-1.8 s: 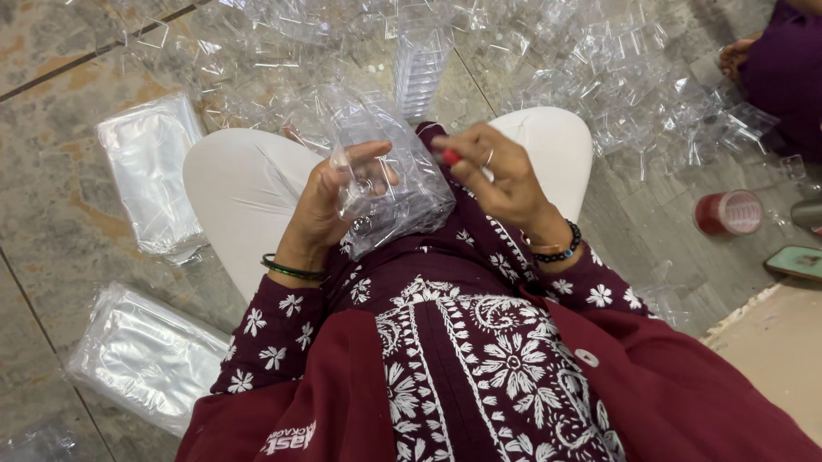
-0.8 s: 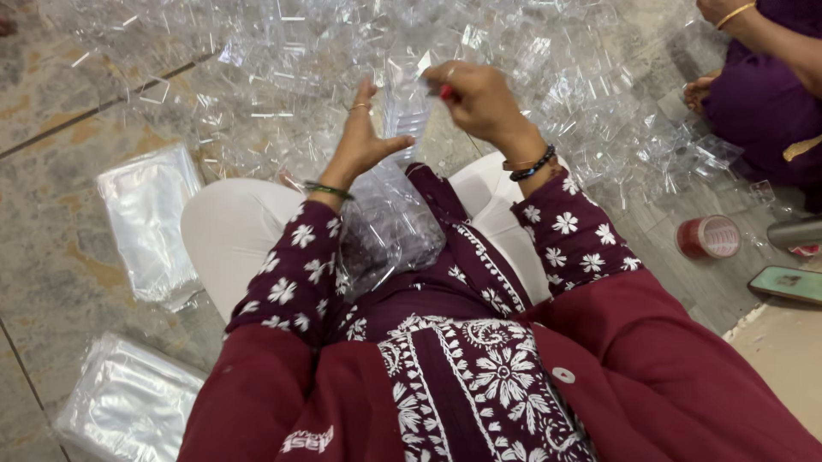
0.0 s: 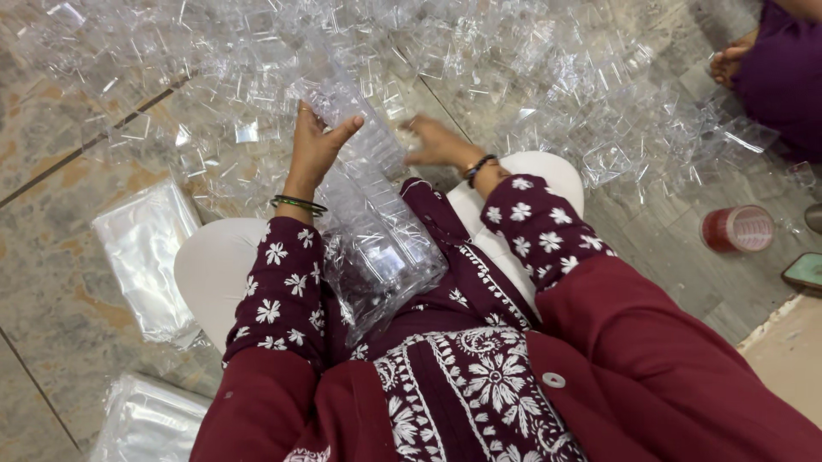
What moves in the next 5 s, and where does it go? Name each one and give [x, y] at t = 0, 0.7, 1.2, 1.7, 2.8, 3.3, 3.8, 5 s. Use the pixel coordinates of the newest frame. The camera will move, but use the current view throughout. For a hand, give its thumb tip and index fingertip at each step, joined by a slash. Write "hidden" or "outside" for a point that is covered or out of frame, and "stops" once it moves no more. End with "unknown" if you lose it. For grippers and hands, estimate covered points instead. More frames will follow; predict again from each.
clear plastic bag of stacked boxes: [384, 253] [384, 253] [383, 231] [382, 225] [349, 252] [350, 253] [339, 249] [340, 147]
long stack of clear plastic boxes: [353, 128] [340, 95] [428, 160] [446, 215] [507, 338] [411, 407] hidden hidden
left hand: [360, 120]/[329, 87] [317, 53]/[287, 12] [405, 292]/[346, 220] [344, 180]/[341, 174] [396, 240]/[385, 246] [390, 250]/[388, 252] [430, 242]/[425, 239] [246, 65]/[234, 72]
right hand: [399, 161]/[394, 118] [375, 166]/[388, 98] [419, 180]/[438, 112] [506, 273]/[511, 204] [580, 342]/[565, 266] [465, 345]/[438, 295] [397, 269]/[405, 240] [422, 67]/[447, 64]

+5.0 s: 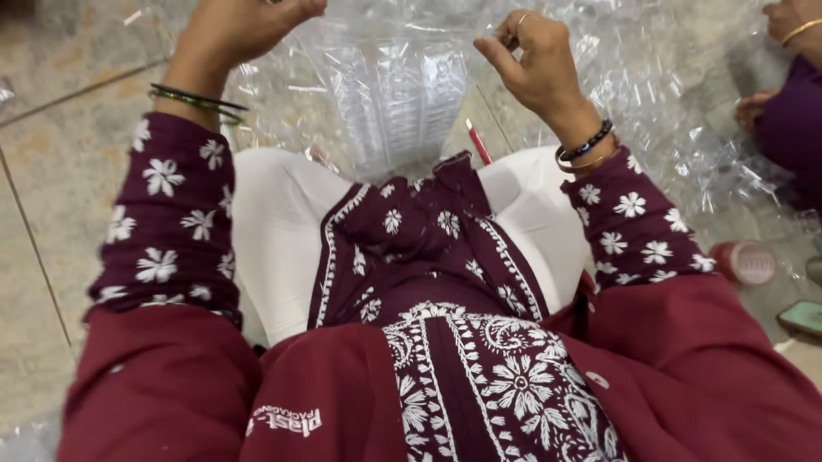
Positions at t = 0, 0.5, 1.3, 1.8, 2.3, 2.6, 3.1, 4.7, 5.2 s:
clear plastic bag of stacked boxes: [392, 96] [403, 99] [402, 97] [405, 96] [403, 97] [413, 97] [403, 94] outside outside
left hand: [320, 9]/[306, 16] [265, 43]/outside [404, 215]/[357, 95] [373, 214]/[296, 68] [264, 109]/outside [370, 81]/[351, 53] [307, 13]/[294, 2] outside [69, 445]/[58, 443]
right hand: [478, 44]/[501, 47] [497, 76]/[515, 81] [515, 81]/[533, 84] [514, 93]/[531, 97] [500, 96]/[517, 86] [488, 62]/[499, 55] [483, 84]/[492, 83] [400, 60]/[409, 59] [404, 74]/[411, 73]

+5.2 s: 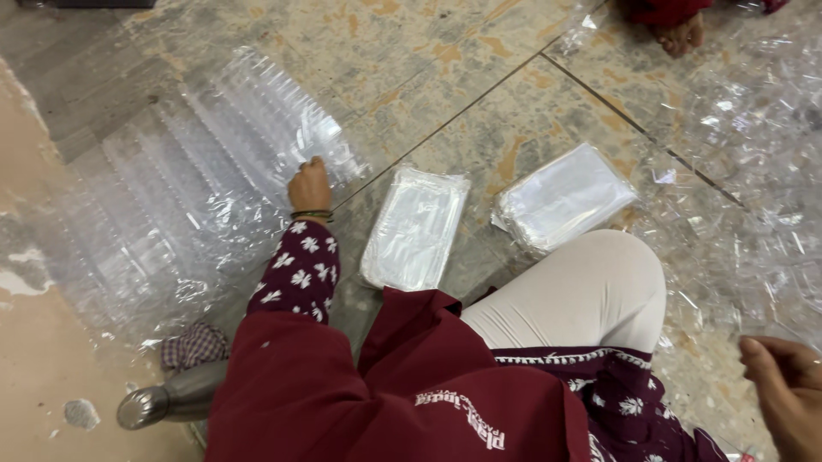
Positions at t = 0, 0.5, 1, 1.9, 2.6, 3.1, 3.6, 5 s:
red utility knife: outside outside outside outside outside outside hidden [731, 453]
small clear plastic boxes: hidden hidden hidden [602, 265] [661, 384] [625, 323] [655, 330] [687, 387]
left hand: [315, 165]/[315, 158] [377, 200]/[362, 172] unknown
right hand: [752, 348]/[753, 353] [773, 386]/[778, 396] outside [808, 359]/outside [670, 391]/[668, 381] [705, 455]/[716, 461] outside [716, 411]/[711, 403]

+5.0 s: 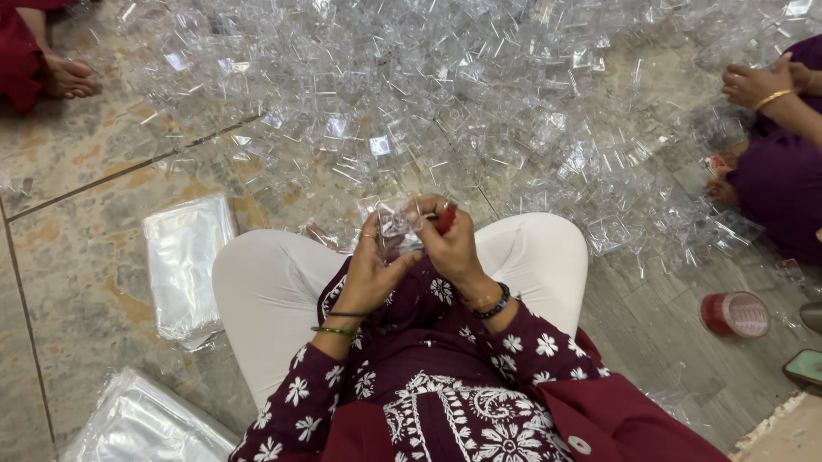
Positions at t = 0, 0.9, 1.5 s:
left hand: [417, 255]/[387, 207] [411, 253]/[397, 224] [408, 256]/[406, 231]

